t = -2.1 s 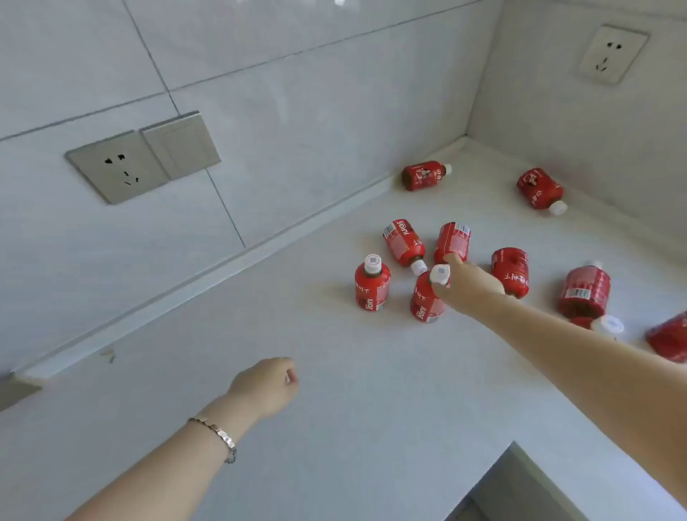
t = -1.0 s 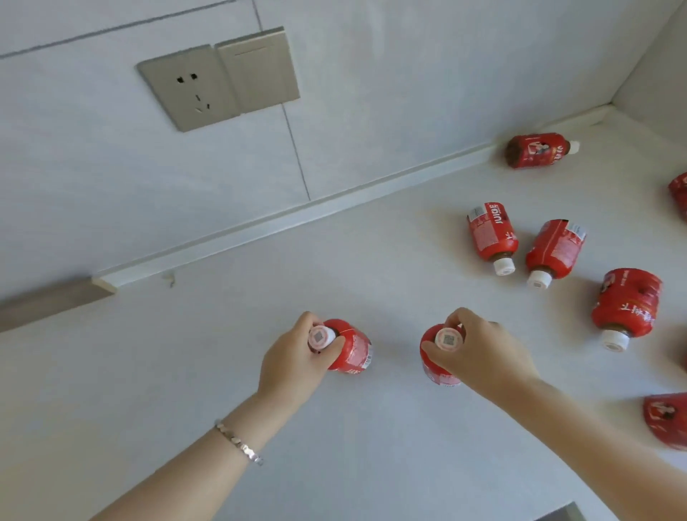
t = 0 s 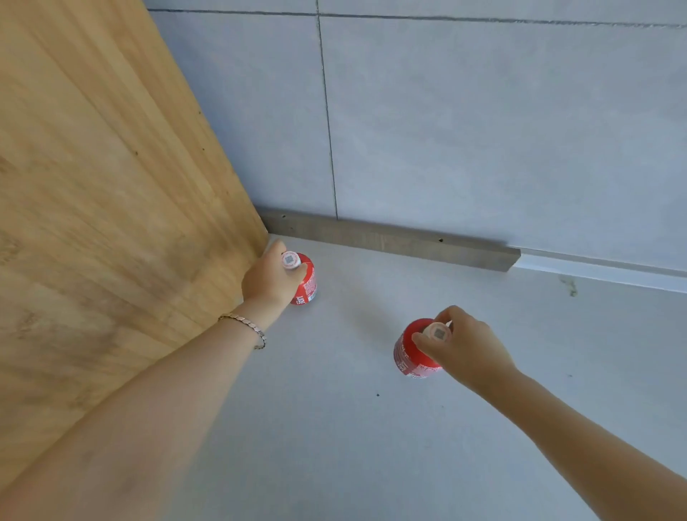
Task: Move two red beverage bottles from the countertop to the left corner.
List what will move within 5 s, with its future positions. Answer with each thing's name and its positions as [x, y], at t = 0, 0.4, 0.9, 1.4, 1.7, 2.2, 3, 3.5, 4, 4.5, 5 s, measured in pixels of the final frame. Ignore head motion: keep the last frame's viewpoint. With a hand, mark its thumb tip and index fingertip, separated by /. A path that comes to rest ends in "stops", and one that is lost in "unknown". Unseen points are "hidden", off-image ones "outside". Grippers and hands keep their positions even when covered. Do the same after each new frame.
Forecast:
red juice bottle with white cap: [301, 279] [290, 267] stops
red juice bottle with white cap: [419, 348] [369, 300] stops
red juice bottle with white cap: outside outside outside outside outside outside outside [642, 508] [329, 377] [320, 350] [313, 342]
red juice bottle with white cap: outside outside outside outside outside outside outside outside [422, 315] [417, 280] [417, 280]
left hand: [301, 264]/[287, 266] [301, 294]/[299, 276] [499, 378]/[498, 381] outside outside outside outside [658, 477]/[644, 506] [334, 362]/[313, 373] [322, 331]/[299, 338] [542, 391]/[540, 395]
right hand: [413, 334]/[430, 324] [361, 285]/[373, 275] [606, 432]/[597, 419] outside outside outside outside outside [432, 308]/[436, 292] [435, 335]/[434, 310] [645, 459]/[622, 438]

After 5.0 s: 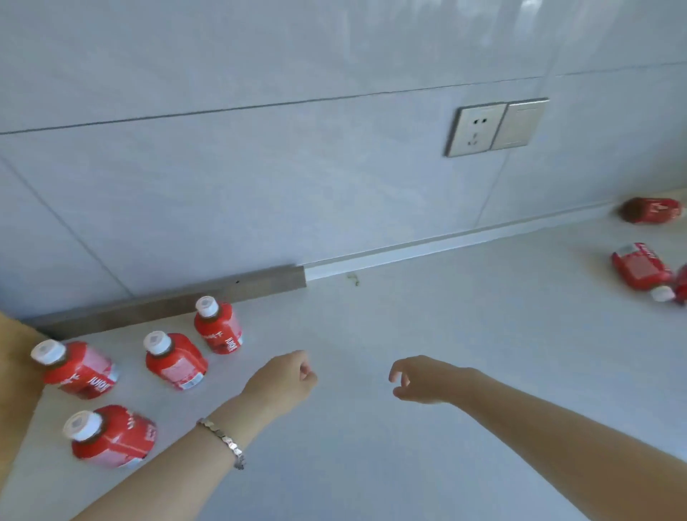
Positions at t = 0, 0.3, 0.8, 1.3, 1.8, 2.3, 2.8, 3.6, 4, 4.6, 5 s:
red juice bottle with white cap: outside outside outside outside outside outside [507, 377] [149, 471] [138, 479] stops
red juice bottle with white cap: outside outside outside outside outside outside [597, 364] [238, 398] [210, 385] stops
left hand: [309, 371]/[309, 376] [540, 360]/[545, 366] outside outside outside outside [547, 411]/[532, 356] [182, 479]/[124, 458] outside [535, 354]/[535, 359] outside
right hand: [395, 385]/[389, 378] [640, 393]/[625, 384] outside outside outside outside [618, 347]/[619, 338] [216, 397]/[232, 374] [220, 401]/[236, 376] [635, 386]/[627, 377] outside

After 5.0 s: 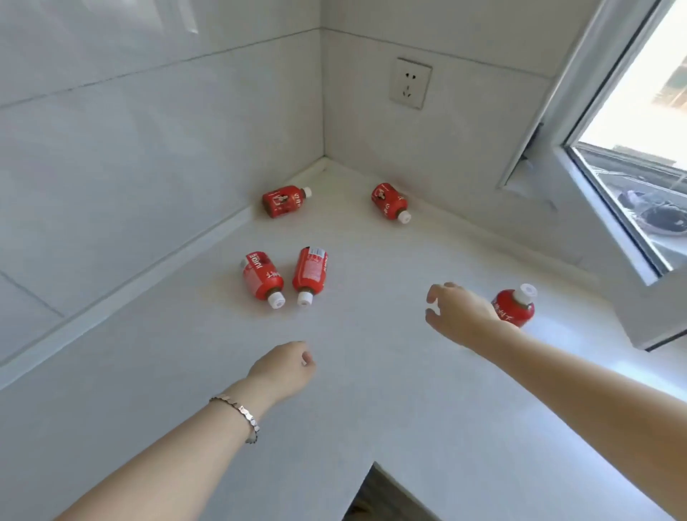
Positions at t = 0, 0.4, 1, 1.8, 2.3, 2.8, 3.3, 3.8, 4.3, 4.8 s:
red juice bottle with white cap: [310, 272] [310, 272] [312, 271] [224, 420] outside outside hidden hidden hidden hidden
red juice bottle with white cap: [513, 307] [502, 316] [411, 300] [298, 366] outside outside outside outside stops
left hand: [309, 358]/[311, 365] [363, 322]/[363, 329] [322, 295]/[302, 291] [219, 410]/[166, 428] unknown
right hand: [429, 303]/[429, 293] [507, 296]/[514, 288] [409, 272]/[417, 271] [270, 352]/[278, 341] outside outside outside outside/[65, 495] [290, 290]/[293, 288] [316, 258]/[317, 260]

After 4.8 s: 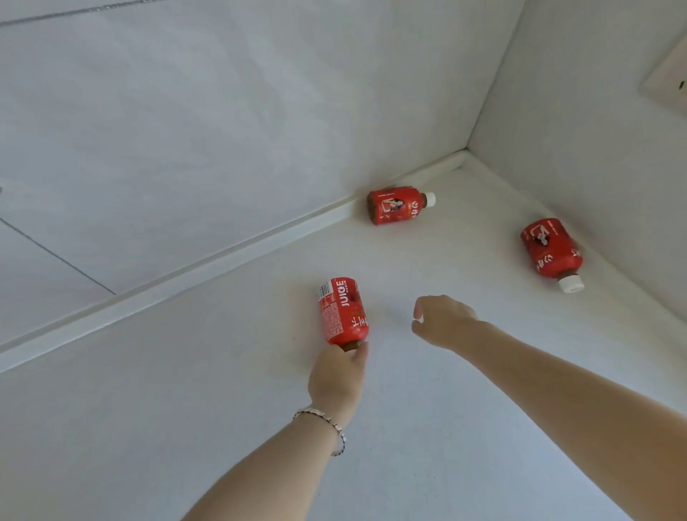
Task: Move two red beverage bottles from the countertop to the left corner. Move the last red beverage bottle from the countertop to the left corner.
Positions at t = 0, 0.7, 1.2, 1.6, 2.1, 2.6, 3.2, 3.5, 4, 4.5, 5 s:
red juice bottle with white cap: [342, 313] [343, 254] [295, 300] [75, 519] outside outside outside stops
red juice bottle with white cap: [397, 204] [396, 207] [386, 245] [225, 434] outside outside outside stops
left hand: [366, 338]/[359, 366] [353, 229]/[330, 234] [301, 277]/[275, 286] [32, 520]/outside unknown
right hand: [419, 316]/[418, 314] [428, 215]/[427, 192] [397, 242]/[414, 257] [174, 428]/[223, 411] outside outside outside outside [486, 432]/[477, 422] [570, 301]/[561, 276] [550, 280]/[545, 271]

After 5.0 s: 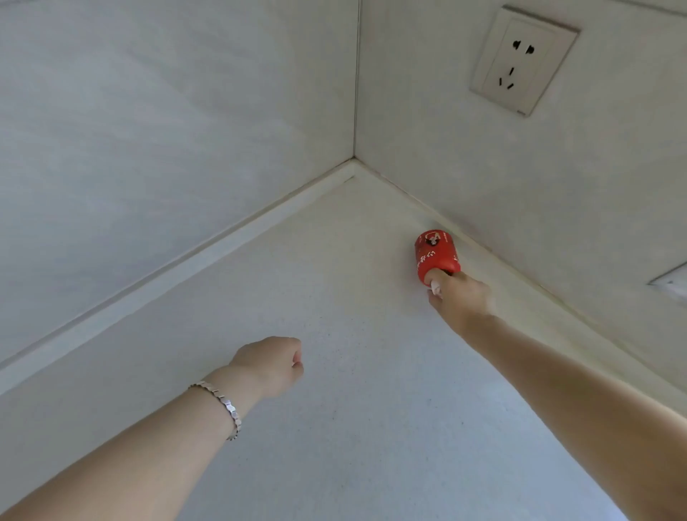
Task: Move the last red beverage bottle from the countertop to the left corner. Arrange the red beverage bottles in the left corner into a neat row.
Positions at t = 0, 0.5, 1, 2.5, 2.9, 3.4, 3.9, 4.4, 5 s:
red juice bottle with white cap: [437, 257] [223, 454] hidden hidden hidden hidden hidden hidden hidden
left hand: [297, 357]/[297, 359] outside unknown
right hand: [432, 287]/[429, 277] [169, 464]/[206, 414] unknown

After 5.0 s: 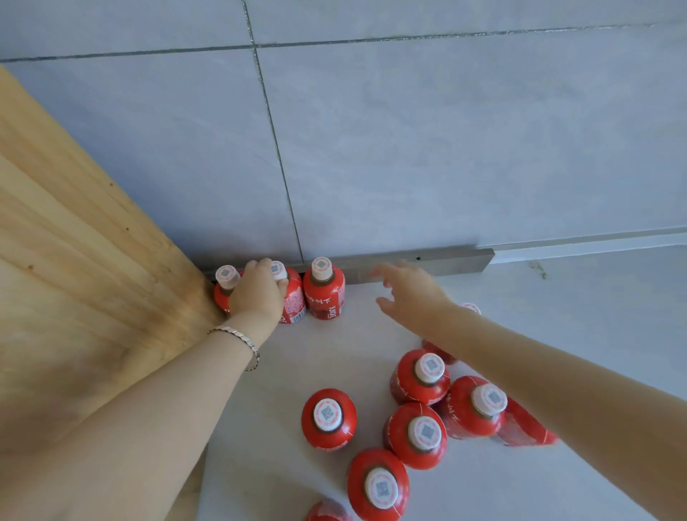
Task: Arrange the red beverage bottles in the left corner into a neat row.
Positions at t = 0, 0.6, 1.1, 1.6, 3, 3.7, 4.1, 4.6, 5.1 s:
red juice bottle with white cap: [328, 419] [336, 421] [262, 360] [238, 340] [225, 335] stops
red juice bottle with white cap: [378, 483] [378, 483] [378, 483] [378, 483] [378, 483] [378, 483] [382, 483] [299, 421] [256, 381]
red juice bottle with white cap: [420, 377] [420, 377] [420, 377] [420, 377] [327, 330] [324, 330] stops
red juice bottle with white cap: [415, 434] [415, 434] [415, 434] [415, 434] [282, 335] [273, 325] [275, 336] stops
red juice bottle with white cap: [449, 338] [391, 316] [362, 287] stops
red juice bottle with white cap: [472, 407] [472, 407] [472, 407] [472, 407] [472, 407] [472, 407] [465, 410] [368, 328] [367, 328]
left hand: [281, 277]/[269, 266] [344, 411]/[321, 373] [261, 342]/[240, 339] [236, 324]/[213, 314] [282, 314]/[268, 302] [296, 356]/[300, 311] [405, 487]/[380, 446] [307, 408]/[286, 400] [258, 356]/[238, 359]
right hand: [377, 296]/[370, 266] [394, 303]/[399, 286] [364, 274]/[373, 250] [357, 366]/[346, 353] [319, 318]/[326, 302] [358, 360]/[352, 337] [473, 409]/[468, 377] [368, 327]/[378, 307] [361, 337]/[374, 331]

